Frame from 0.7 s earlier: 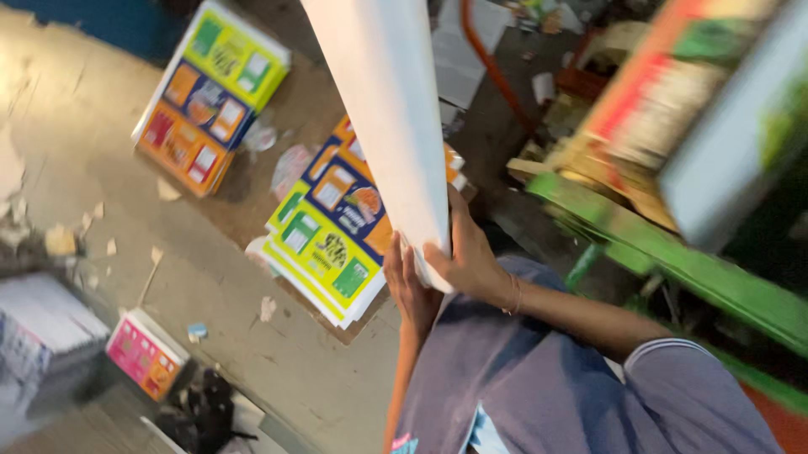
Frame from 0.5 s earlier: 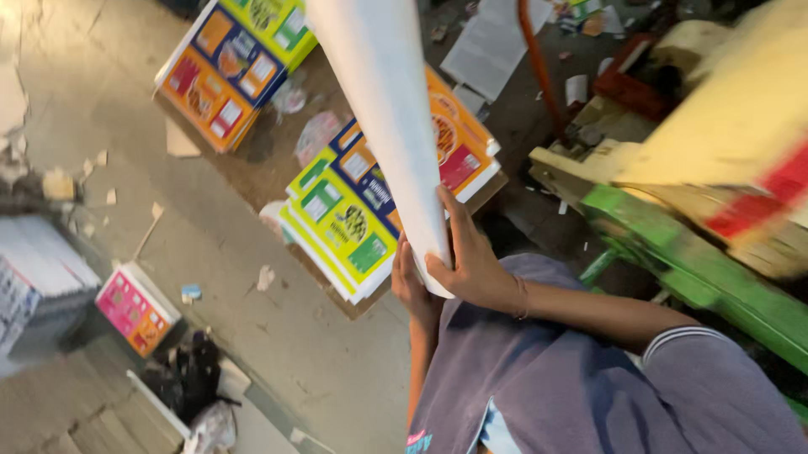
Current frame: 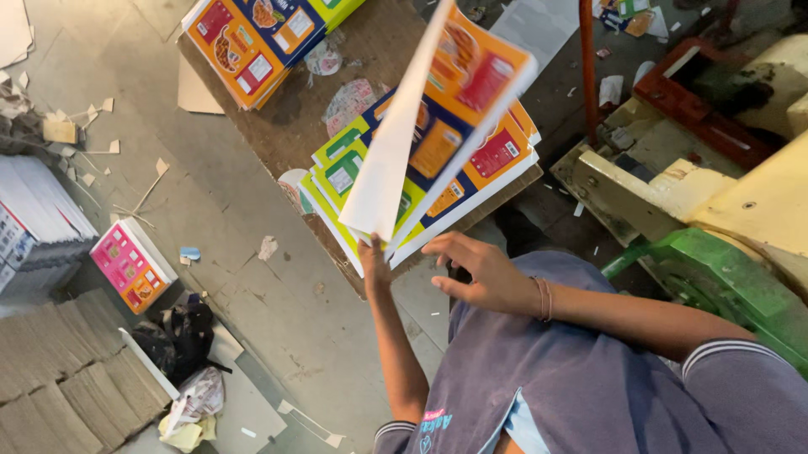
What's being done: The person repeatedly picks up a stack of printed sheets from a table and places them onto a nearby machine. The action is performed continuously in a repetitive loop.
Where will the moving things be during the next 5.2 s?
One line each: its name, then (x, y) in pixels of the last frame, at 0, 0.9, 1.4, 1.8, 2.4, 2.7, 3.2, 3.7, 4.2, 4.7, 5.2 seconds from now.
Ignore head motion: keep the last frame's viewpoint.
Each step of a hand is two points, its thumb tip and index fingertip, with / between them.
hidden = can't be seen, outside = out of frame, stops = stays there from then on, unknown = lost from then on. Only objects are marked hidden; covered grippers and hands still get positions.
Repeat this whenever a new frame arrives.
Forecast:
printed sheet with white back: (436, 120) (406, 151) hidden hidden hidden hidden hidden hidden hidden hidden hidden
green, blue and orange printed sheet: hidden outside (610, 120) (456, 147) (424, 169) (422, 184) hidden hidden hidden (410, 203) (402, 195)
stack of colourful printed sheets: (429, 183) (429, 183) (429, 183) (429, 183) (429, 183) (405, 164) (414, 172) (409, 169) (420, 178) (435, 175) (435, 175)
left hand: (369, 230)/(373, 215) (381, 209)/(368, 203) (485, 148)/(477, 135) (388, 246)/(371, 238) (350, 237)/(328, 246) (357, 242)/(338, 245) (389, 269)/(417, 262) (370, 282)/(359, 293) (330, 216)/(324, 222) (442, 111)/(419, 93) (426, 113)/(412, 99)
right hand: (438, 284)/(427, 251) outside (618, 195)/(602, 196) (553, 161)/(570, 148) (502, 108)/(529, 85) (487, 126)/(508, 108) (351, 173)/(347, 144) (388, 145)/(392, 115) (459, 91)/(463, 101) (511, 218)/(510, 236) (490, 218)/(482, 219)

